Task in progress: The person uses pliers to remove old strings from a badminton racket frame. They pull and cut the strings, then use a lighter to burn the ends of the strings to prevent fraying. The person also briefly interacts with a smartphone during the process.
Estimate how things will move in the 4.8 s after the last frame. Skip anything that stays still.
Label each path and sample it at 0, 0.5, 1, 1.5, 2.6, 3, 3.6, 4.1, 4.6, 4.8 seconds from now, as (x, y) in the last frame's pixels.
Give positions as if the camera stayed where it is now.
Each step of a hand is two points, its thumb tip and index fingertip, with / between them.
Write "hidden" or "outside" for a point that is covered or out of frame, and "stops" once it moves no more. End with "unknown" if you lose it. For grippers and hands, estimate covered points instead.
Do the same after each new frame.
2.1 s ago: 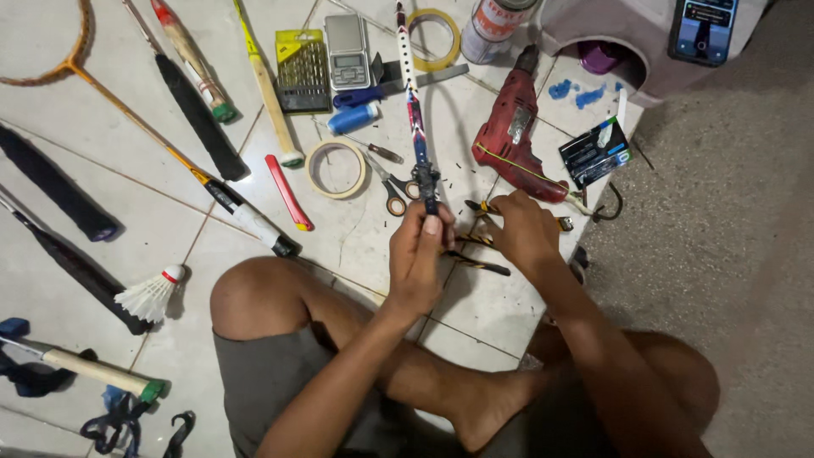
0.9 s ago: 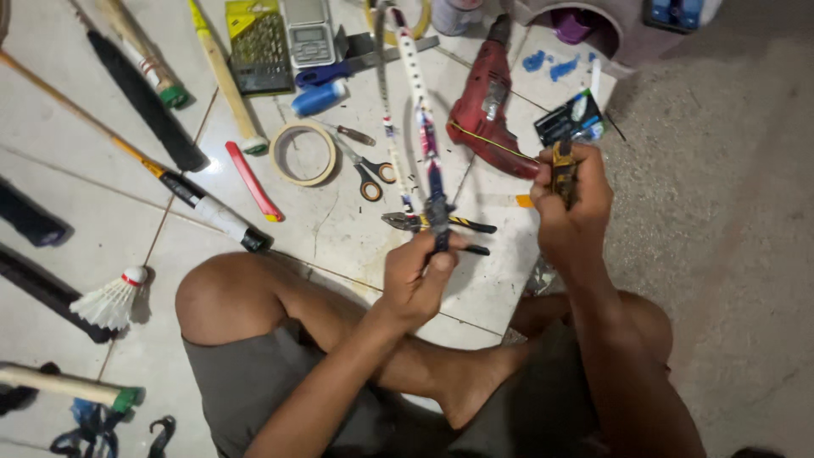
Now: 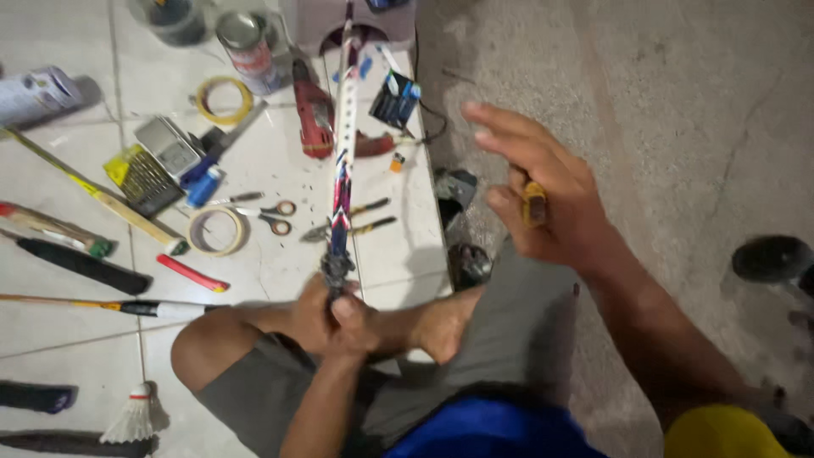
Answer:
white and blue badminton racket with yellow grip: (345, 159) (373, 244) (487, 253) (493, 256) (438, 247) (450, 232) (467, 223) stops
yellow and black cutting pliers: (534, 204) (633, 214) (711, 302) (554, 287) (477, 311) (458, 293) (425, 285) (421, 277) (432, 287) (427, 288)
left hand: (341, 305)/(354, 286) (388, 431)/(396, 397) (407, 320)/(407, 311) (392, 224)/(399, 247) (390, 274)/(384, 295) (379, 221)/(336, 203) (366, 214)/(368, 184) (371, 214)/(376, 182) (354, 209)/(360, 185) (355, 208)/(360, 185)
right hand: (489, 182)/(478, 140) (599, 191)/(609, 139) (662, 273)/(674, 266) (528, 296)/(533, 262) (495, 318)/(444, 292) (469, 305)/(438, 271) (432, 303)/(412, 268) (434, 291)/(406, 262) (440, 307)/(422, 269) (438, 308)/(417, 268)

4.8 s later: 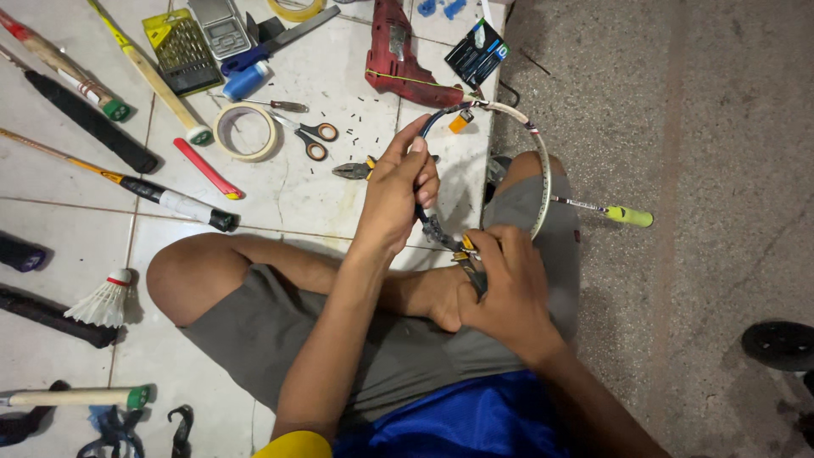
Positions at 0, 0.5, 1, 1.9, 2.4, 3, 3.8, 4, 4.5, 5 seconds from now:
white and blue badminton racket with yellow grip: (546, 195) (542, 194) (522, 187) (511, 187) (504, 188) (502, 189) (499, 192) (501, 194) (509, 198) (510, 190)
yellow and black cutting pliers: (469, 258) (468, 256) (496, 240) (503, 237) (510, 237) (492, 235) (492, 241) (485, 243) (478, 249) (493, 253)
left hand: (419, 143)/(430, 120) (415, 142)/(421, 122) (404, 153)/(389, 129) (418, 177)/(401, 156) (408, 169)/(390, 156) (412, 173)/(387, 160) (416, 176)/(388, 162) (417, 178)/(387, 163) (415, 178)/(387, 167) (404, 160)/(381, 141)
right hand: (473, 284)/(466, 233) (473, 279)/(464, 223) (509, 265)/(492, 202) (498, 246)/(496, 217) (518, 252)/(505, 201) (517, 260)/(480, 194) (509, 272)/(486, 201) (506, 261)/(479, 206) (485, 267)/(477, 206) (507, 299)/(497, 235)

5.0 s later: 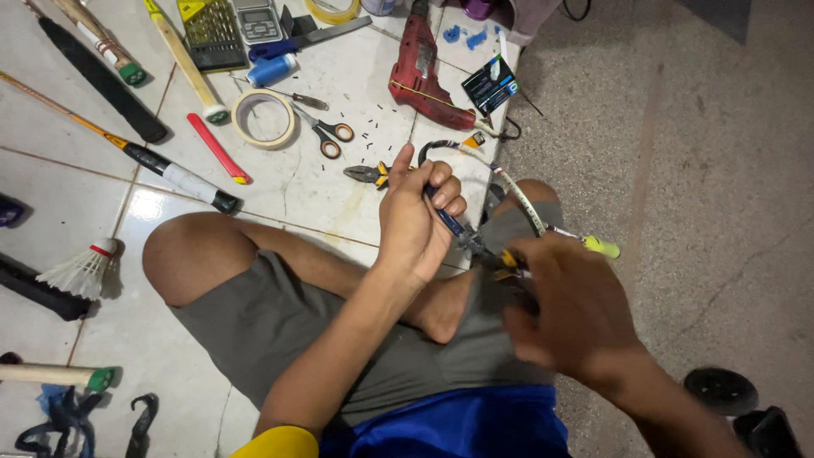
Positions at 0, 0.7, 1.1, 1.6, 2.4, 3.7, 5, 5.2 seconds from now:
white and blue badminton racket with yellow grip: (528, 210) (545, 218) (553, 218) (567, 211) (554, 209) (541, 210) (531, 209) (532, 208)
yellow and black cutting pliers: (507, 266) (489, 270) (466, 270) (449, 259) (428, 279) (467, 223) (447, 256) (449, 253)
left hand: (433, 168)/(412, 148) (441, 165)/(443, 134) (448, 158)/(461, 138) (463, 169)/(480, 149) (436, 139)/(450, 119) (414, 139)/(424, 120) (405, 137)/(411, 119) (405, 138)/(412, 120)
right hand: (516, 310)/(514, 250) (487, 295)/(477, 241) (469, 282)/(453, 254) (460, 277)/(434, 238) (427, 303)/(429, 284) (454, 231)/(470, 205) (454, 280)/(440, 230) (456, 274)/(440, 229)

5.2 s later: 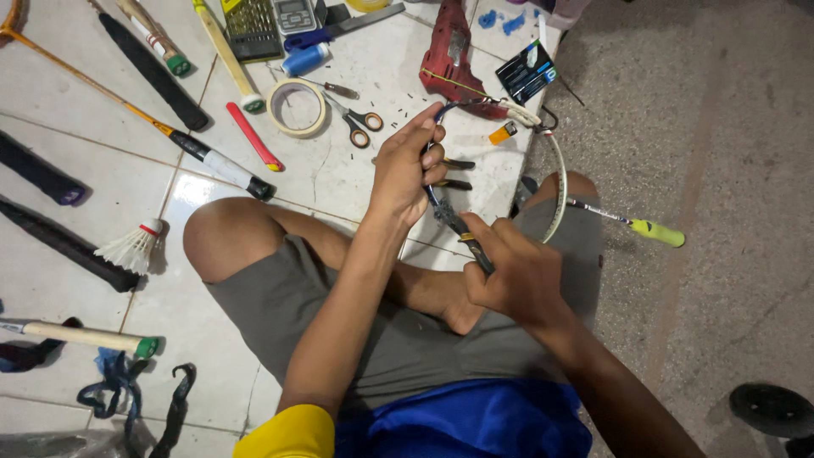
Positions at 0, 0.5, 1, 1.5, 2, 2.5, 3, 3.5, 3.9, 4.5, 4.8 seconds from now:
white and blue badminton racket with yellow grip: (562, 198) (567, 193) (576, 185) (592, 192) (606, 192) (630, 195) (625, 196) (640, 197) (622, 194) (600, 189) (558, 294)
yellow and black cutting pliers: (472, 242) (468, 233) (467, 224) (461, 227) (461, 230) (463, 225) (461, 228) (458, 226) (466, 221) (557, 241) (621, 198)
left hand: (430, 123)/(439, 105) (441, 127)/(452, 103) (442, 128)/(456, 98) (437, 129)/(451, 100) (447, 139)/(463, 113) (468, 177)/(485, 157) (456, 167)/(475, 149) (468, 187)/(487, 170) (449, 163)/(466, 141) (434, 122)/(447, 139) (462, 131)/(457, 187)
right hand: (478, 264)/(463, 216) (474, 259)/(455, 216) (470, 247)/(453, 199) (466, 255)/(456, 206) (467, 248)/(458, 215) (467, 241)/(458, 219) (460, 255)/(464, 208) (464, 242)/(464, 235) (469, 244)/(464, 212) (540, 244)/(544, 221) (590, 203)/(612, 197)

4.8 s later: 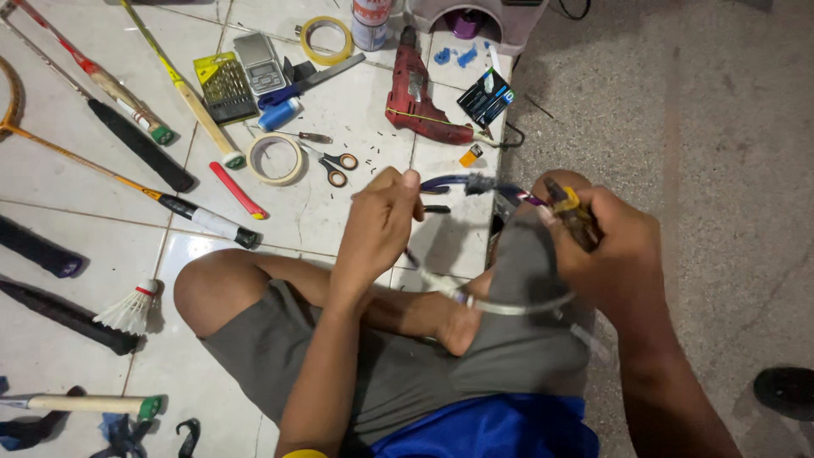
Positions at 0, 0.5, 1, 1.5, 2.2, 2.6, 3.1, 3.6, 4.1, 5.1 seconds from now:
white and blue badminton racket with yellow grip: (528, 308) (522, 332) (519, 327) (517, 324) (519, 316) (520, 320) (516, 336) stops
yellow and black cutting pliers: (572, 211) (512, 198) (490, 192) (480, 191) (469, 184) (483, 187) (496, 183) (501, 202) (493, 186) (485, 187)
left hand: (414, 172)/(422, 221) (405, 188)/(421, 177) (401, 186)/(419, 177) (400, 183)/(415, 175) (394, 182)/(409, 173) (397, 181)/(412, 170) (407, 185)/(424, 173) stops
right hand: (547, 218)/(564, 211) (509, 220)/(505, 167) (500, 211)/(483, 168) (492, 211)/(470, 167) (471, 189)/(463, 157) (476, 197)/(469, 160) (498, 191)/(479, 179) (506, 218)/(491, 165) (509, 202)/(491, 158) (502, 200)/(479, 161)

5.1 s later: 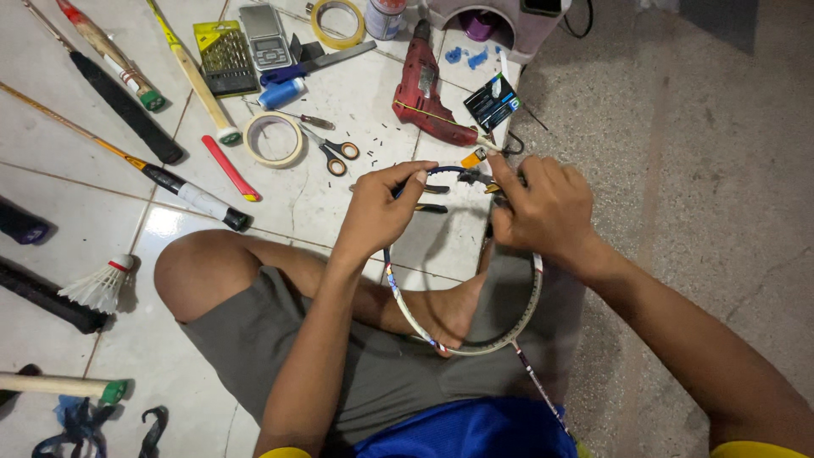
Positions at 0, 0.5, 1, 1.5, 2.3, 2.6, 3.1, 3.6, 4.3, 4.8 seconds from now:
white and blue badminton racket with yellow grip: (510, 337) (511, 345) (516, 348) (514, 341) (514, 337) (514, 340) (514, 343) (516, 350) (511, 357) (508, 373)
yellow and black cutting pliers: (493, 186) (507, 184) (523, 187) (534, 188) (510, 193) (504, 191) (520, 210) (523, 230) (516, 242) (496, 258)
left hand: (418, 176)/(436, 167) (423, 177)/(441, 167) (434, 176)/(453, 164) (425, 178)/(442, 167) (424, 178)/(438, 166) (431, 178)/(441, 169) (421, 189)/(434, 178) (458, 206)/(464, 195) (438, 175)/(443, 183) (406, 162)/(408, 150)
right hand: (508, 201)/(491, 159) (531, 205)/(504, 194) (550, 200)/(505, 180) (539, 212)/(530, 160) (506, 213)/(497, 176) (518, 199)/(496, 190) (504, 231)/(506, 203) (505, 236)/(507, 224) (497, 240)/(503, 233) (474, 257)/(479, 247)

